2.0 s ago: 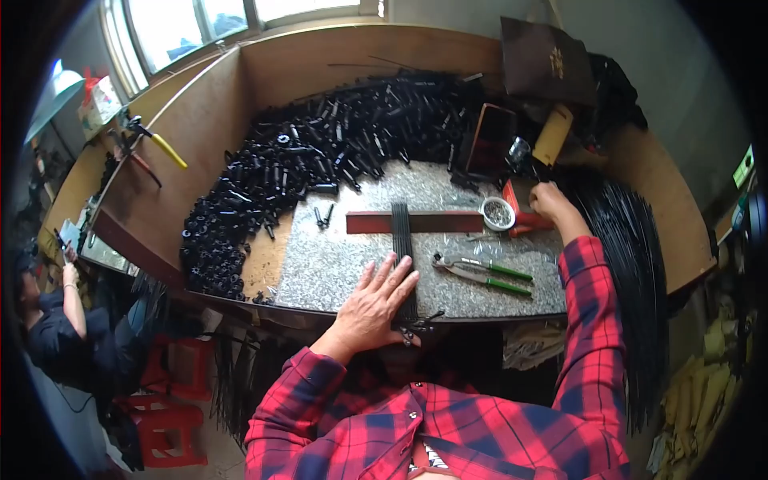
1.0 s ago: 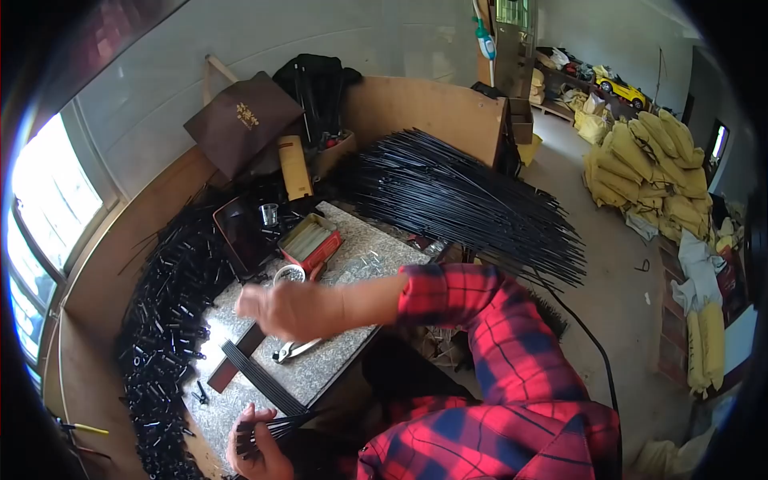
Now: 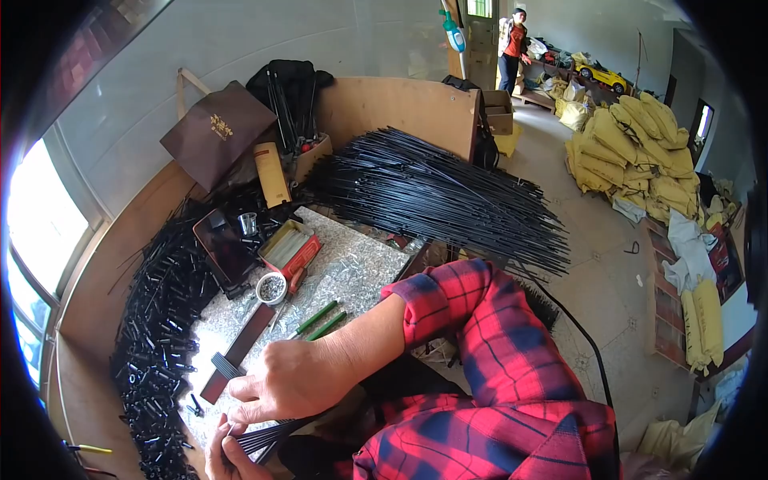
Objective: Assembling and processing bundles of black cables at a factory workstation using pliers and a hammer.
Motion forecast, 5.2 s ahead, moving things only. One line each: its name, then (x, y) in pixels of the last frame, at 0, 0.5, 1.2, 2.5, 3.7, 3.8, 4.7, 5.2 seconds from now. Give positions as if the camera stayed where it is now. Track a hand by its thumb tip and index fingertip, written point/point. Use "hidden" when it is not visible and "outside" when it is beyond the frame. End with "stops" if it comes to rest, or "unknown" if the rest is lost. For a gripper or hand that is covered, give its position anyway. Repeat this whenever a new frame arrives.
bundle of thin black ribs: (254, 434) (259, 436) (250, 445) (235, 372) (232, 413) (231, 429) (267, 372) (269, 348)
left hand: (223, 437)/(225, 422) (232, 436)/(231, 421) (243, 441)/(239, 430) (311, 431)/(282, 414) (221, 391)/(225, 391) (202, 411)/(206, 408) (300, 428)/(303, 413) (327, 433)/(329, 421)
right hand: (263, 419)/(240, 412) (260, 415)/(245, 403) (264, 433)/(248, 420) (257, 461)/(254, 450) (70, 258)/(86, 210) (141, 345)/(137, 318) (256, 320)/(258, 348) (276, 392)/(285, 392)

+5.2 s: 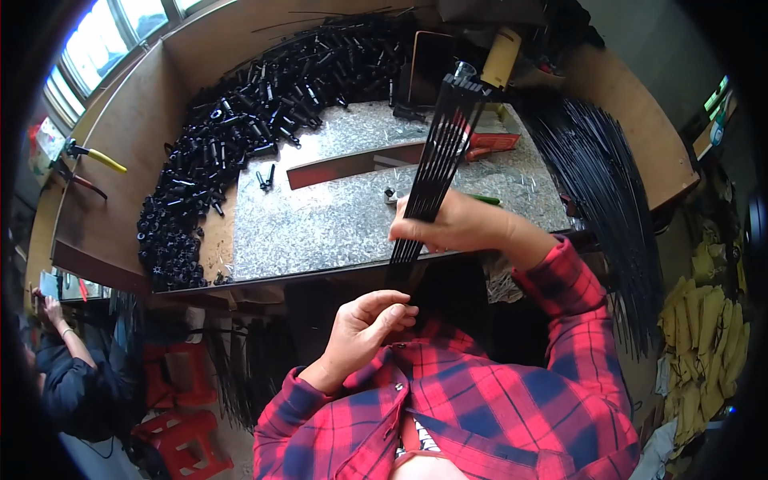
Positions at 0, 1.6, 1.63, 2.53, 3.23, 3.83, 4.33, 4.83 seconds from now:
bundle of thin black ribs: (432, 186) (399, 259) (400, 265) (383, 269) (386, 278) (385, 279) (383, 287) (384, 286)
thin silver tie wire: hidden hidden hidden (376, 222) (379, 225) (379, 227) (370, 230) (364, 234)
left hand: (398, 306)/(408, 297) (422, 276)/(420, 255) (425, 289)/(421, 256) (349, 234)/(350, 219) (230, 207)/(232, 195) (237, 200)/(234, 193) (317, 227)/(320, 203) (331, 221)/(336, 197)
right hand: (398, 230)/(401, 237) (379, 268)/(361, 249) (377, 269)/(362, 250) (371, 257)/(364, 253) (376, 250)/(376, 263) (373, 252)/(376, 265) (370, 255)/(371, 269) (367, 256)/(370, 269)

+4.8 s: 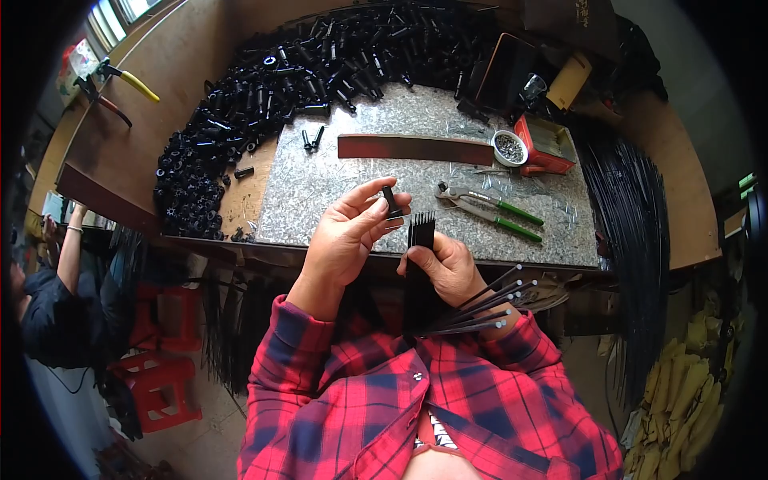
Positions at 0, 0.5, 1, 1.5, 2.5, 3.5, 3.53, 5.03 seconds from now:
left hand: (383, 202)/(391, 178) (384, 198)/(393, 176) (385, 199)/(393, 176) (385, 199)/(393, 178) (389, 200)/(398, 182) (400, 226)/(403, 204) (400, 226)/(403, 204) (368, 225)/(396, 217)
right hand: (410, 248)/(407, 260) (408, 246)/(405, 257) (411, 241)/(406, 257) (411, 241)/(405, 255) (408, 244)/(404, 252) (405, 250)/(401, 245) (405, 250)/(401, 244) (399, 252)/(401, 263)

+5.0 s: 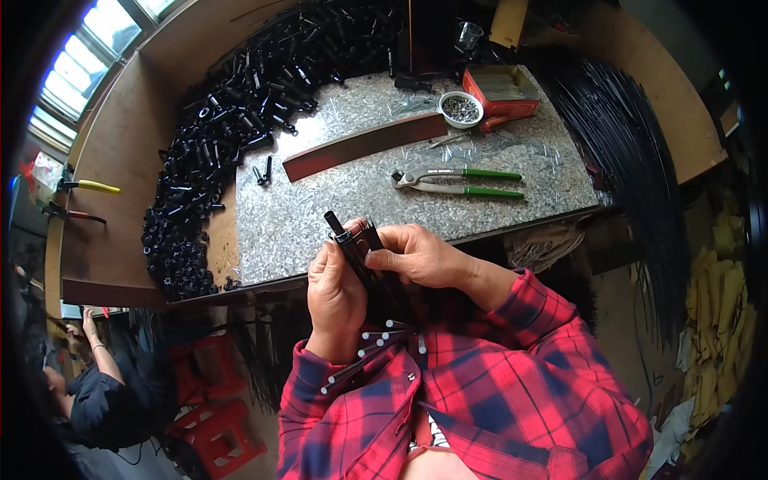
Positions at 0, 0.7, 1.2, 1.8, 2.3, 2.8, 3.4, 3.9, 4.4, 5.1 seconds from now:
bundle of thin black ribs: (386, 288) (377, 281) (372, 272) (378, 278) (383, 282) (381, 281) (382, 281) (378, 279) (375, 284) (364, 281)
small black plastic end cap: (336, 227) (344, 216) (353, 211) (361, 211) (366, 224) hidden hidden hidden hidden hidden
black plastic runner sleeve: (414, 84) (414, 84) (410, 81) (374, 152) (345, 191) (346, 197) (349, 195) (346, 193) (344, 199) (321, 205)
left hand: (327, 245)/(354, 226) (334, 232)/(366, 226) (341, 228)/(374, 206) (349, 228)/(384, 207) (353, 235)/(385, 212) (351, 233)/(391, 227) (351, 230)/(393, 228) (345, 230)/(380, 220) (346, 231)/(379, 229) (319, 235)/(349, 214)
right hand: (366, 261)/(374, 269) (371, 258)/(370, 250) (413, 87)/(416, 77) (383, 157)/(361, 150) (341, 203)/(329, 172) (341, 209)/(335, 186) (342, 203)/(338, 181) (347, 209)/(339, 173) (365, 242)/(353, 214) (349, 244)/(366, 248)

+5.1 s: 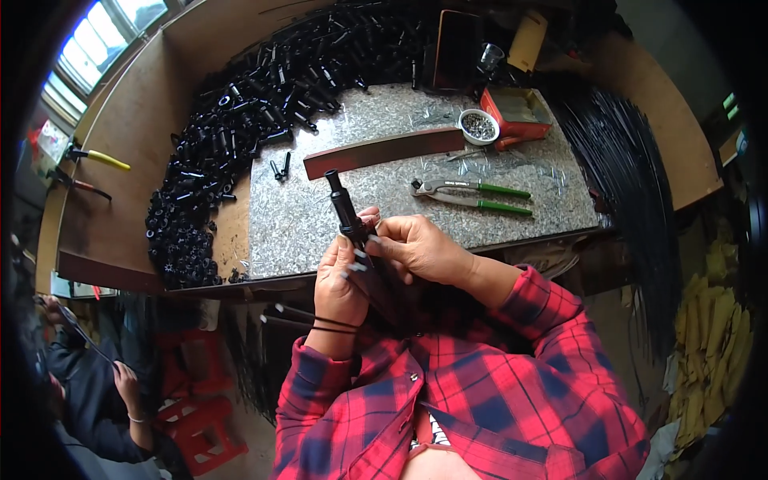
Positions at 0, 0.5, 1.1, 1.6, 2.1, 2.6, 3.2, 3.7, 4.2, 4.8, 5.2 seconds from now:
bundle of thin black ribs: (379, 282) (364, 283) (355, 275) (353, 278) (351, 291) (315, 315) (318, 312) (299, 306) (268, 291) (256, 297) (263, 299)
black plastic runner sleeve: (343, 204) (322, 211) (308, 206) (310, 215) (305, 225) (265, 251) (265, 259) (244, 261) (241, 265) (232, 281) (245, 288)
thin silver tie wire: (373, 227) (356, 228) (345, 229) (343, 233) (340, 242) (323, 257) (301, 276) (280, 274) (276, 278) (271, 282) (280, 283)
left hand: (340, 233)/(368, 215) (325, 239)/(353, 217) (321, 239)/(344, 212) (316, 245)/(342, 212) (312, 263)/(335, 216) (296, 286)/(282, 270) (292, 282)/(279, 268) (267, 288)/(260, 256) (288, 264)/(232, 246) (284, 276)/(265, 269) (290, 277)/(272, 276)
right hand: (367, 244)/(382, 250) (357, 246)/(358, 262) (351, 243)/(340, 253) (350, 259)/(354, 264) (345, 271)/(353, 270) (309, 297)/(319, 288) (316, 296)/(326, 285) (303, 296)/(315, 290) (286, 276)/(300, 270) (291, 286)/(301, 279) (292, 288)/(299, 272)

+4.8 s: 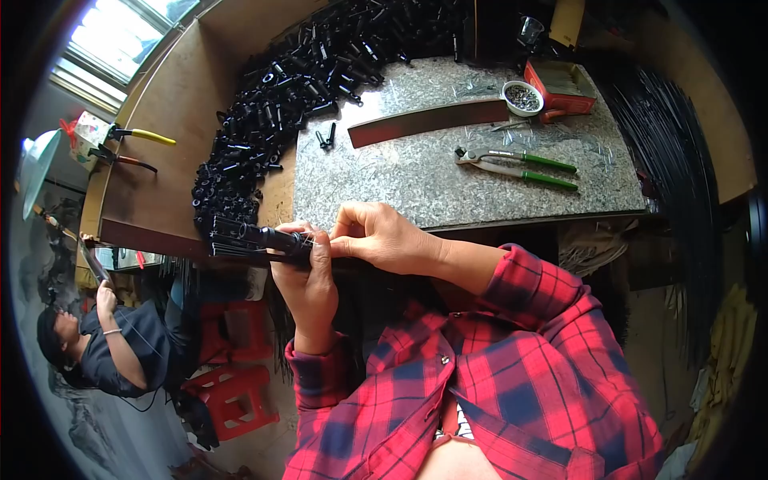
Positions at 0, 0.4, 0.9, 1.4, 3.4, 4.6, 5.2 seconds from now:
bundle of thin black ribs: (294, 254) (301, 257) (320, 251) (338, 260) (359, 252) (373, 237) (361, 237)
green-handled pliers: (516, 167) (516, 167) (514, 168) (504, 164) (459, 280) (462, 241) (452, 242)
black plastic runner sleeve: (271, 239) (284, 246) (274, 240) (295, 242) (355, 239) (368, 221) (351, 222)
thin silver tie wire: (311, 241) (320, 243) hidden hidden (387, 250) (392, 233) (386, 237)
left hand: (324, 235)/(305, 228) (329, 236)/(311, 234) (312, 228)/(305, 224) (340, 229)/(339, 235) (404, 284)/(398, 238) (421, 271)/(403, 210) (395, 267)/(387, 207)
right hand: (331, 246)/(341, 241) (331, 249)/(340, 234) (486, 190)/(496, 167) (511, 179)/(527, 169) (479, 277)/(476, 279) (493, 270)/(471, 252) (470, 263)/(484, 242)

